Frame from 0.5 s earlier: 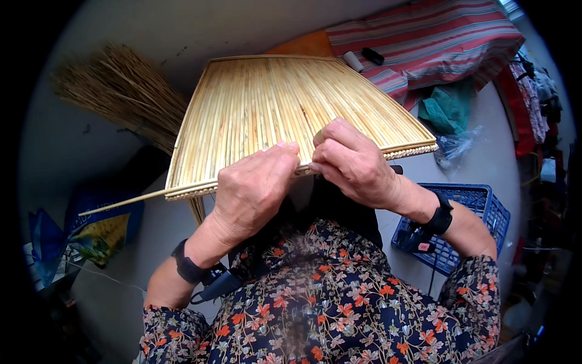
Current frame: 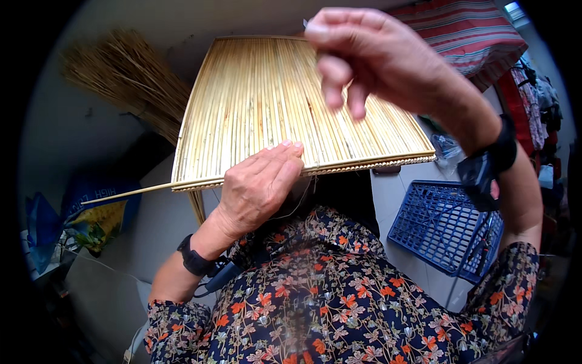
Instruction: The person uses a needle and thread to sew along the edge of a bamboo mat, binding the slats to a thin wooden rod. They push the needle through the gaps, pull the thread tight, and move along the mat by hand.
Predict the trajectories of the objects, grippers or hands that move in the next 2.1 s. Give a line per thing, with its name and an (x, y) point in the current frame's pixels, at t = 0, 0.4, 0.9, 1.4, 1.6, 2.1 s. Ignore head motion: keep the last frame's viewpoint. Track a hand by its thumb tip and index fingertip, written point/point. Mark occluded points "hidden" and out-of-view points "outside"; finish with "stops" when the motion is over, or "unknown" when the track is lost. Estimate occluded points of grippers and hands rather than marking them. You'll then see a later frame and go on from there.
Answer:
bamboo slat mat: (286, 102) (289, 105) (287, 107) (286, 108) (287, 109) (291, 122)
thin wooden rod: (222, 177) (221, 178) (218, 181) (215, 183) (214, 185) (215, 194)
needle with white thread: (306, 25) (402, 51) (328, 165) (315, 164) (314, 164) (319, 188)
left hand: (297, 168)/(297, 162) (296, 170)/(296, 163) (292, 177)/(292, 170) (291, 180)/(290, 175) (290, 182)/(289, 178) (285, 195)/(281, 198)
right hand: (331, 17)/(323, 48) outside (334, 167)/(329, 159) (324, 163)/(331, 155) (330, 157)/(333, 149) (332, 187)/(331, 180)

